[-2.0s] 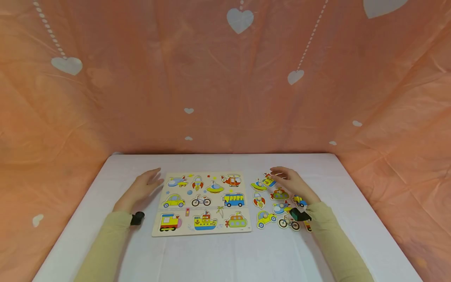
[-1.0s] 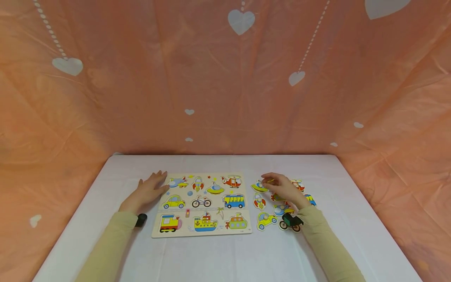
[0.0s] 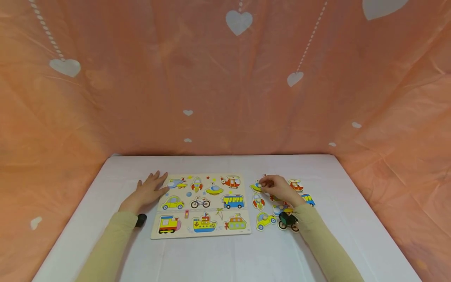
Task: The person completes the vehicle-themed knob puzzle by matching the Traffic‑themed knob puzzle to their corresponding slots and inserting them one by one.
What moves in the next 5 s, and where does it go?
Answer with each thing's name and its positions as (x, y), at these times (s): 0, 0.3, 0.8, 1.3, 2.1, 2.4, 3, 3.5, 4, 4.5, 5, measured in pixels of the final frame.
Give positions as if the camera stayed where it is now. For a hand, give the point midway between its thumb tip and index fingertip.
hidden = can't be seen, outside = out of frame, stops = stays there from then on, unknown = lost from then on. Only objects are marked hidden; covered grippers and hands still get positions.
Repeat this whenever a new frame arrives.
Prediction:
yellow and blue UFO puzzle piece: (257, 187) (257, 187) (257, 187) (257, 187) (252, 184) (247, 182) (231, 184) (219, 188) (213, 190) stops
right hand: (257, 187) (257, 188) (256, 187) (256, 187) (251, 183) (246, 181) (230, 182) (218, 186) (211, 190) stops

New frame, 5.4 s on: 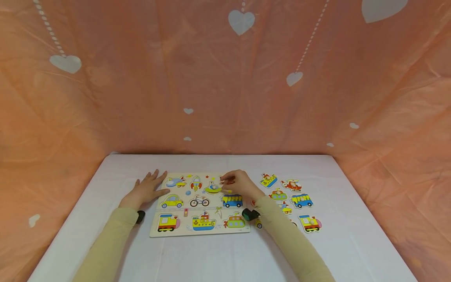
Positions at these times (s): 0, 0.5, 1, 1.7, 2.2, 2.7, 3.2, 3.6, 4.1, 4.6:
yellow and blue ship puzzle piece: (268, 180) (268, 180) (268, 180) (268, 180) (267, 180) (268, 181) (268, 181) (266, 181) (262, 183) (252, 190)
right hand: (219, 184) (236, 177) (252, 174) (264, 177) (265, 179) (265, 179) (265, 179) (264, 179) (259, 181) (250, 188)

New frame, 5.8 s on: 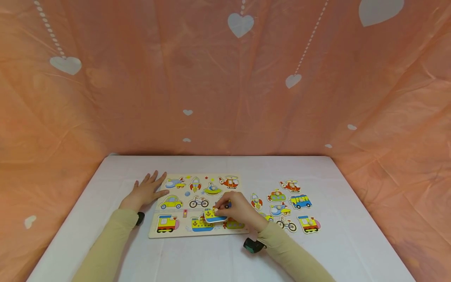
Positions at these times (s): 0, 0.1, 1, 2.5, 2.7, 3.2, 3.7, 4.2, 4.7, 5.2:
yellow and blue ship puzzle piece: (215, 215) (213, 216) (203, 223) stops
right hand: (212, 212) (210, 213) (200, 221) (211, 213) (218, 209) (235, 201) (248, 199) (252, 202) stops

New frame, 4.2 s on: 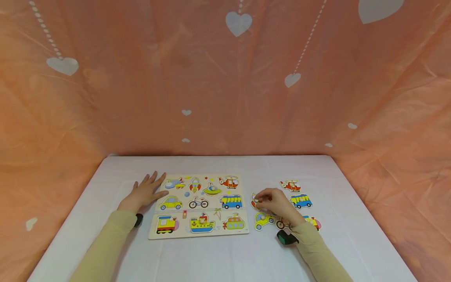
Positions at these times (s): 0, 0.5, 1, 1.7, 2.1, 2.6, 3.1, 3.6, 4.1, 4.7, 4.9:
red-finned rocket puzzle piece: (256, 201) (256, 201) (256, 201) (256, 200) (254, 197) (242, 194) (226, 186) (212, 187) (199, 188) (195, 186) (195, 186)
right hand: (252, 203) (253, 202) (253, 201) (254, 200) (252, 195) (240, 191) (225, 186) (211, 184) (198, 186) (194, 185) (193, 186)

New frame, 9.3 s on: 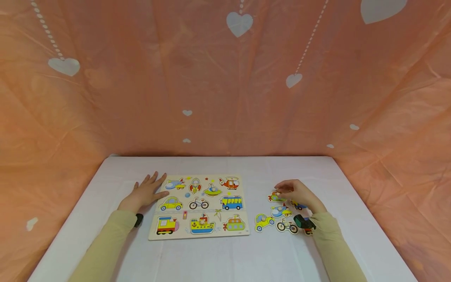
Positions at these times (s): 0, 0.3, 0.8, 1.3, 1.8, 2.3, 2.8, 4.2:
green submarine puzzle piece: (277, 197) (277, 197) (277, 197) (277, 197) (277, 197) (277, 197) (275, 196) (255, 206)
right hand: (274, 193) (275, 194) (276, 195) (275, 196) (275, 196) (275, 195) (273, 193) (252, 204)

